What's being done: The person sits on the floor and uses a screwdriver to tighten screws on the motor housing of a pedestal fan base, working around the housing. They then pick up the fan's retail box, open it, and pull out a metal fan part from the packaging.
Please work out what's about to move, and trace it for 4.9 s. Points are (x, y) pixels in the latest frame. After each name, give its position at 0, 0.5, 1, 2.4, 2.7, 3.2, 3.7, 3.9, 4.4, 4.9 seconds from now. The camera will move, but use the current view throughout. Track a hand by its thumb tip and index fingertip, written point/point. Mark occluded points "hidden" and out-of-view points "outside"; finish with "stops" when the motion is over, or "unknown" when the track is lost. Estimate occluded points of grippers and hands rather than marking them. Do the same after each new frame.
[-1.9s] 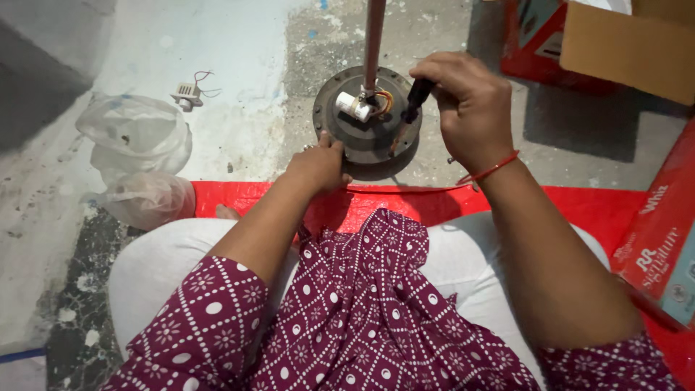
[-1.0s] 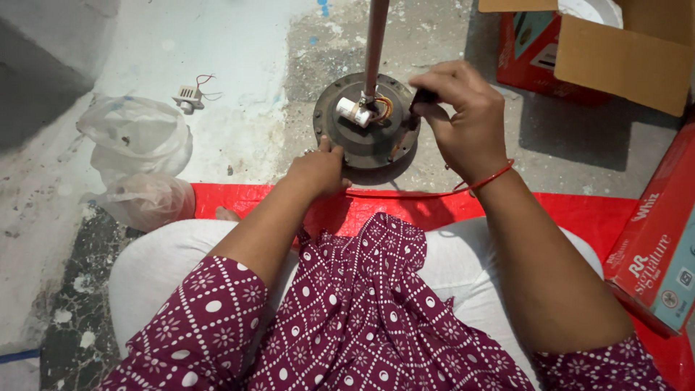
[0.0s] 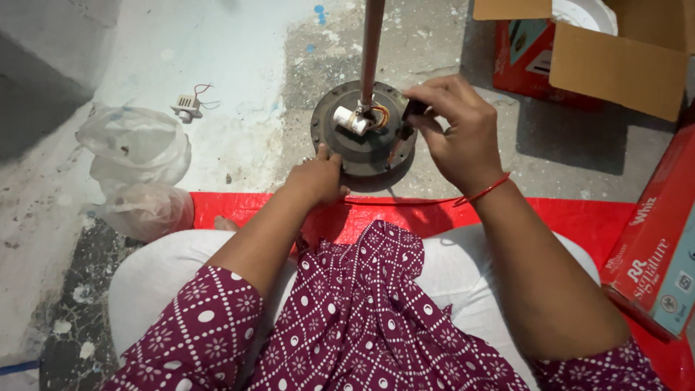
right hand: (409, 116)/(403, 90) (425, 113)/(416, 83) (417, 115)/(410, 90) (402, 129)/(410, 92) (424, 115)/(416, 78) (423, 115)/(408, 88) (411, 123)/(414, 89) (427, 110)/(415, 73) (412, 121)/(411, 87) (407, 126)/(408, 89)

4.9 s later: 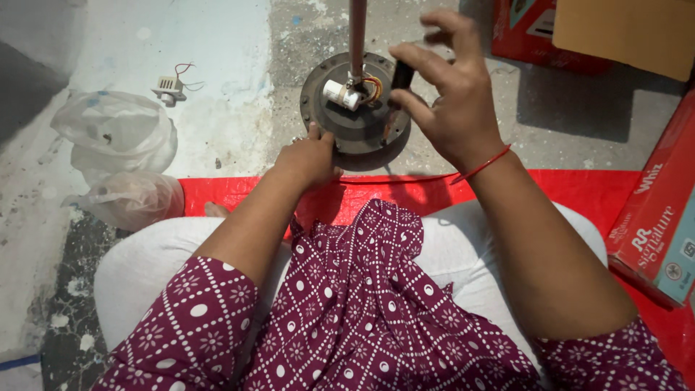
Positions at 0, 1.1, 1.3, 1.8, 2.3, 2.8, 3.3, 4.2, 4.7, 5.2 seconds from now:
round grey fan motor with rod: (355, 102) (354, 102) (354, 101) (355, 102) (354, 101) (353, 103) (352, 104) (351, 106) (351, 114) (350, 115)
right hand: (398, 97)/(398, 54) (403, 85)/(402, 51) (408, 77)/(405, 32) (418, 77)/(411, 43) (412, 76)/(407, 47) (401, 85)/(402, 52) (399, 87)/(405, 58) (407, 83)/(405, 41) (399, 87)/(396, 50) (400, 112)/(377, 71)

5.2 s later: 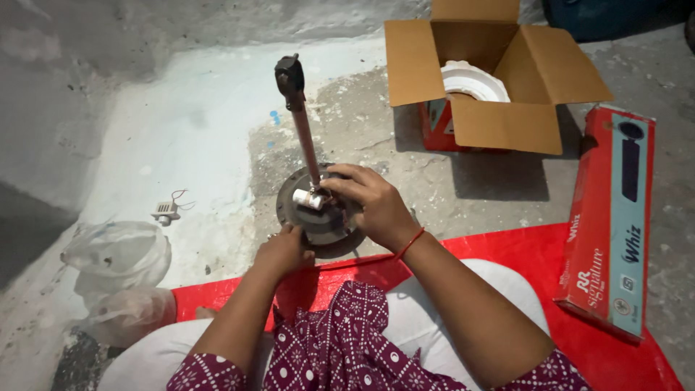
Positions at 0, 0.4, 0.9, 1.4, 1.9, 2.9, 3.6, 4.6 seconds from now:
black-handled screwdriver: (341, 202) (338, 200) (343, 195) (336, 204) (393, 160) (411, 206) (369, 186) (396, 161)
left hand: (311, 257)/(298, 229) (310, 259)/(298, 229) (310, 259)/(299, 232) (310, 260)/(299, 233) (311, 261)/(298, 235) (312, 259)/(301, 236) (327, 233)/(297, 226) (321, 220)/(288, 184)
right hand: (350, 207)/(326, 183) (342, 198)/(323, 174) (345, 195)/(334, 173) (335, 206)/(323, 184) (391, 164)/(387, 134) (412, 221)/(411, 213) (359, 195)/(363, 182) (378, 164)/(392, 166)

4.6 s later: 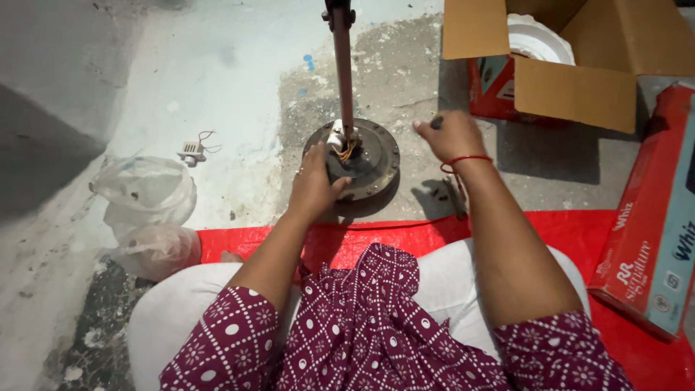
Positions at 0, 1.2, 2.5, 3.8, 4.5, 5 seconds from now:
black-handled screwdriver: (438, 125) (402, 158) (427, 166) (427, 158) (419, 160) (407, 164)
round grey fan motor with rod: (352, 159) (351, 165) (339, 173) (350, 174) stops
left hand: (349, 179)/(319, 138) (314, 157)/(313, 160) (321, 207)/(303, 189) (330, 198)/(315, 169) stops
right hand: (417, 127)/(431, 130) (386, 175)/(398, 158) (415, 173)/(421, 165) (428, 146)/(445, 137) (413, 150)/(434, 137) (404, 161)/(409, 135)

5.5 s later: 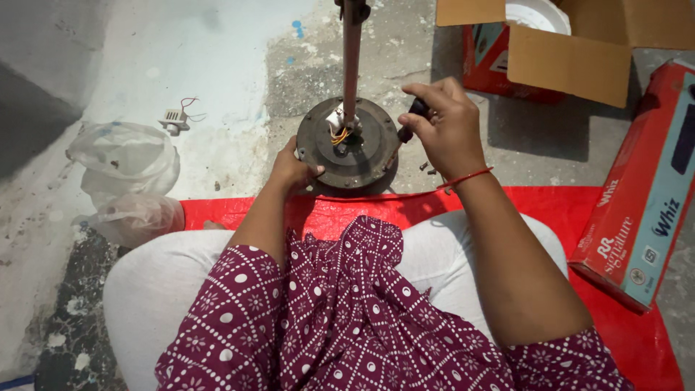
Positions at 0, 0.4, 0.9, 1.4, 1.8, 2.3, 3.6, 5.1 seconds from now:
right hand: (404, 123)/(408, 86) (409, 119)/(412, 91) (406, 117)/(407, 94) (414, 112)/(412, 81) (415, 114)/(416, 81) (425, 110)/(423, 71) (409, 120)/(412, 73) (408, 117)/(408, 78)

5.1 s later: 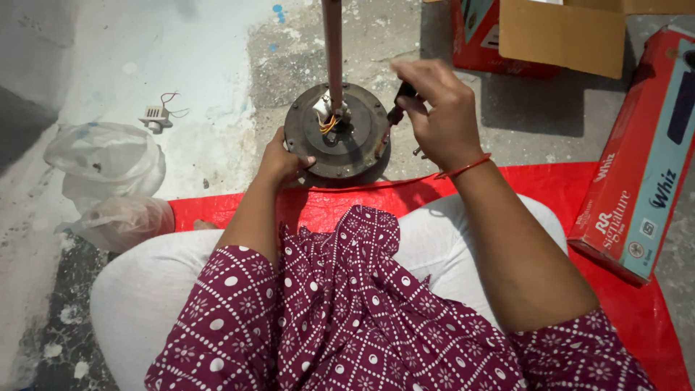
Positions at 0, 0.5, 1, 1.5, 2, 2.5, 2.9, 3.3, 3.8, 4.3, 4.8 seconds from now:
right hand: (395, 102)/(393, 61) (400, 107)/(399, 63) (382, 118)/(379, 78) (397, 104)/(397, 63) (401, 96)/(401, 54) (399, 106)/(393, 60) (396, 105)/(395, 58) (398, 103)/(398, 65) (401, 100)/(406, 65) (404, 92)/(402, 59) (409, 96)/(401, 59)

